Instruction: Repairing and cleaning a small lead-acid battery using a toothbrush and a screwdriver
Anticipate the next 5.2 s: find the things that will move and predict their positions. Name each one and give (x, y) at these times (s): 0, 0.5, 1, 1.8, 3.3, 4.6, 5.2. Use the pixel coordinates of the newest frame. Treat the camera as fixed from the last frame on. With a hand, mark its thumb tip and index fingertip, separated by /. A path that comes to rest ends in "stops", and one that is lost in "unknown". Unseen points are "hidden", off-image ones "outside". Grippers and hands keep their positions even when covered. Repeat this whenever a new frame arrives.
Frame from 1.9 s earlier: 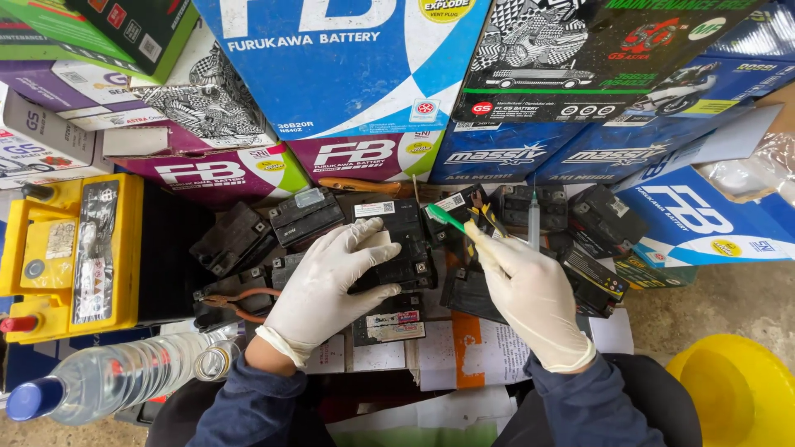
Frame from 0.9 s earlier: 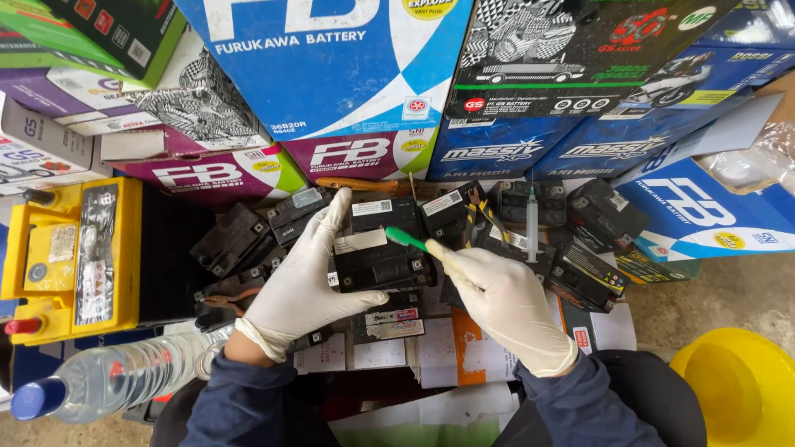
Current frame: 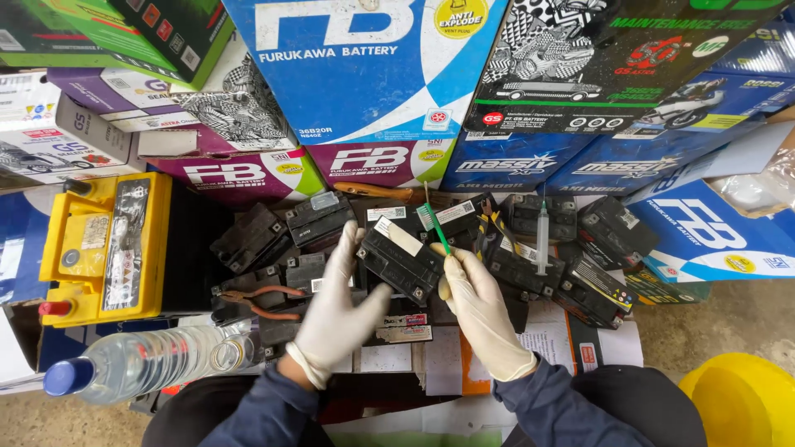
green toothbrush: (445, 245) (437, 246) (407, 261) (404, 269) (439, 261) (403, 280) (411, 276)
small black battery with white strip and red warning label: (399, 258) (395, 250) (348, 264) (369, 264) (300, 240) (342, 253) (362, 261)
left hand: (391, 294)/(352, 225) (407, 290)/(351, 214) (293, 265)/(355, 224) (349, 263)/(359, 226) (255, 231)/(368, 222) (283, 244)/(361, 216) (347, 255)/(343, 210)
right hand: (449, 260)/(430, 250) (446, 261)/(424, 258) (422, 296)/(416, 258) (424, 298)/(417, 262) (450, 285)/(442, 250) (429, 301)/(421, 269) (442, 287)/(424, 270)

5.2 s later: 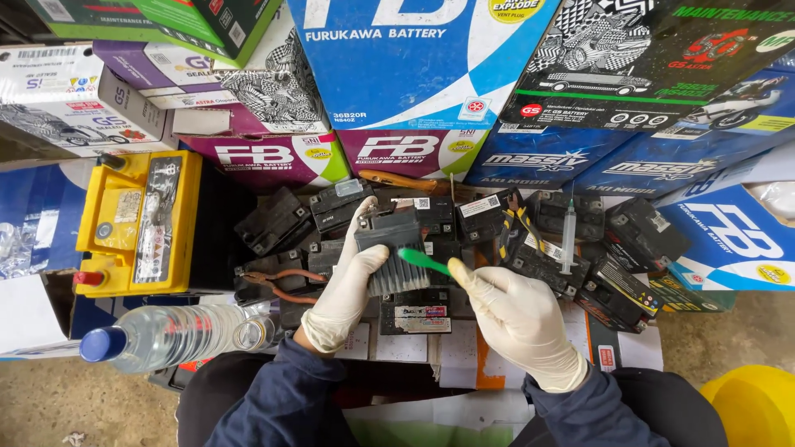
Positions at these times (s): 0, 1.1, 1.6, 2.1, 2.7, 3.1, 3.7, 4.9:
green toothbrush: (443, 269) (449, 286) (454, 260) (470, 258) (477, 267) (463, 273) (462, 276) (452, 282)
small black battery with white strip and red warning label: (393, 252) (392, 240) (415, 260) (420, 248) (426, 258) (419, 262) stops
left hand: (380, 245)/(374, 199) (389, 235)/(359, 194) (415, 254)/(378, 201) (438, 290)/(380, 186) (430, 317)/(396, 193) (414, 320)/(395, 199) (405, 322)/(399, 208) (405, 321)/(404, 208)
right hand: (474, 282)/(458, 264) (479, 296)/(456, 289) (475, 275)/(459, 265) (497, 273)/(479, 252) (503, 280)/(482, 262) (493, 285)/(470, 268) (490, 281)/(467, 266) (480, 287)/(455, 271)

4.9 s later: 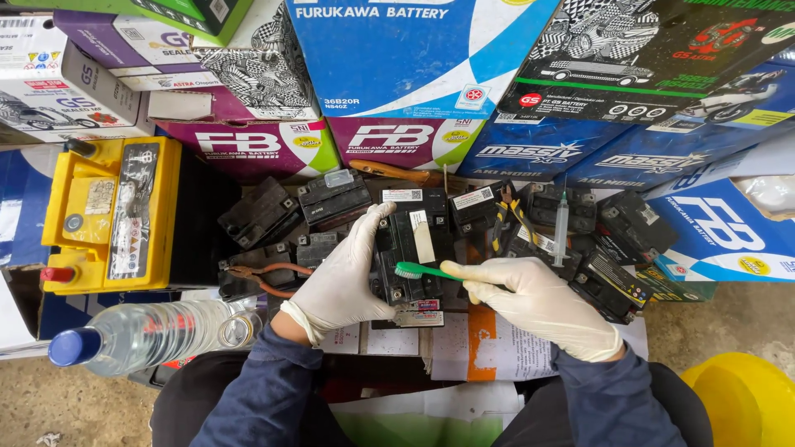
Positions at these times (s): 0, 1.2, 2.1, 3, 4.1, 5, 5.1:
green toothbrush: (443, 274) (463, 276) (483, 227) (543, 203) (548, 222) stops
left hand: (395, 314)/(395, 199) (429, 319)/(409, 199) (432, 324)/(410, 198) (373, 222)/(364, 224) (422, 247)/(406, 205) (435, 321)/(425, 205) (435, 320)/(425, 204)
right hand: (472, 278)/(447, 262) (492, 282)/(469, 266) (490, 254)/(480, 227) (547, 222)/(544, 199) (552, 234)/(561, 202) (535, 246)/(551, 211) (536, 247)/(554, 210)

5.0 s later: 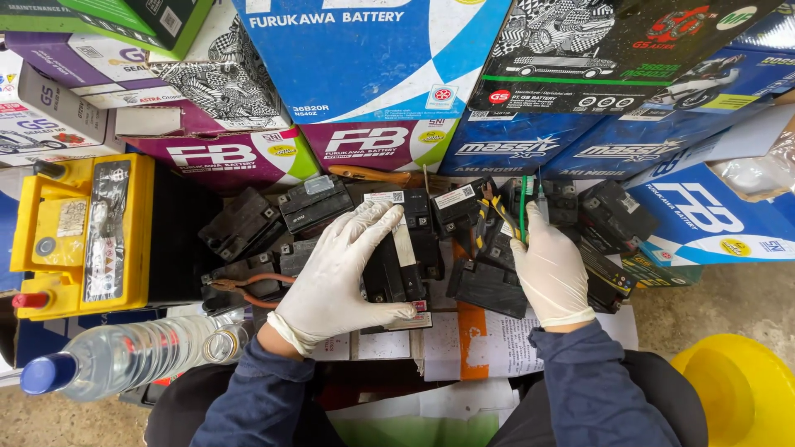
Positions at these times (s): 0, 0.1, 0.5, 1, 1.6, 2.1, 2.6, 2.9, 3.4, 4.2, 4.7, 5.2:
green toothbrush: (523, 217) (523, 217) (519, 197) (431, 293) (432, 284) (438, 296) (403, 270) (391, 288) (380, 317) (397, 312) (392, 307) (509, 249)
left hand: (418, 323)/(401, 208) (417, 322)/(401, 207) (363, 257)/(350, 180) (370, 265)/(356, 187) (372, 262)/(361, 190) (371, 262)/(362, 191) (368, 251)/(361, 190) (367, 250)/(361, 189) (366, 251)/(363, 194) (368, 253)/(367, 194) (367, 251)/(375, 196) (368, 253)/(378, 198)
right hand: (518, 241)/(532, 205) (519, 242)/(536, 204) (536, 219)/(532, 190) (480, 286)/(449, 270) (476, 283)/(448, 270) (482, 291)/(454, 280) (452, 280)/(428, 266) (448, 294)/(426, 282) (465, 321)/(421, 308) (469, 318)/(429, 304) (452, 311)/(421, 303) (554, 268)/(530, 246)

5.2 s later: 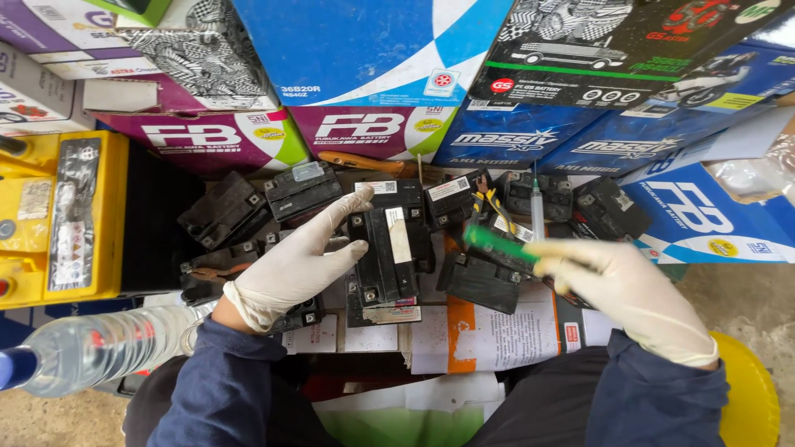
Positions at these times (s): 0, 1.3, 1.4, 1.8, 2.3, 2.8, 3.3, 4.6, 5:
green toothbrush: (515, 251) (518, 212) stops
black-handled screwdriver: (424, 199) (424, 199) (424, 199) (424, 199) (422, 170) (444, 245) (476, 227) (477, 187) (468, 249)
left hand: (361, 247)/(373, 189) (405, 309)/(393, 200) (406, 309)/(394, 199) (408, 311)/(396, 199) (402, 300)/(392, 195) (386, 284)/(399, 198) (387, 279)/(398, 192) (396, 300)/(375, 187) (406, 323)/(369, 185)
right hand: (552, 266)/(527, 243) (510, 221)/(521, 203) (506, 219)/(514, 198) (456, 204)/(458, 184) (420, 171)/(428, 188) (440, 247)/(435, 238) (455, 236)/(446, 221) (494, 216)/(465, 189) (495, 264)/(464, 240)

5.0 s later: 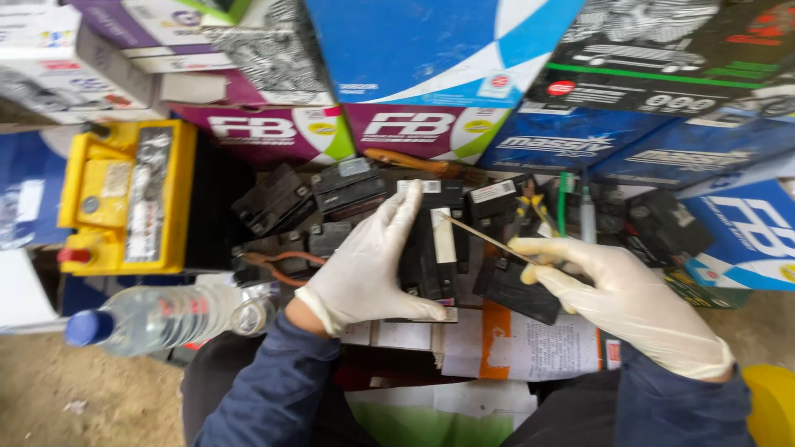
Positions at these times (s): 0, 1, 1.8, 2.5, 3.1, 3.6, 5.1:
black-handled screwdriver: (512, 252) (510, 283) (508, 276) (505, 276) (512, 273) (515, 283) (513, 288)
left hand: (444, 321)/(417, 181) (445, 315)/(425, 200) stops
right hand: (540, 269)/(508, 243) (539, 304)/(509, 275) (518, 280)/(487, 272) (508, 278)/(479, 263) (523, 277)/(490, 270) (531, 286)/(497, 280) (522, 287)/(487, 282)

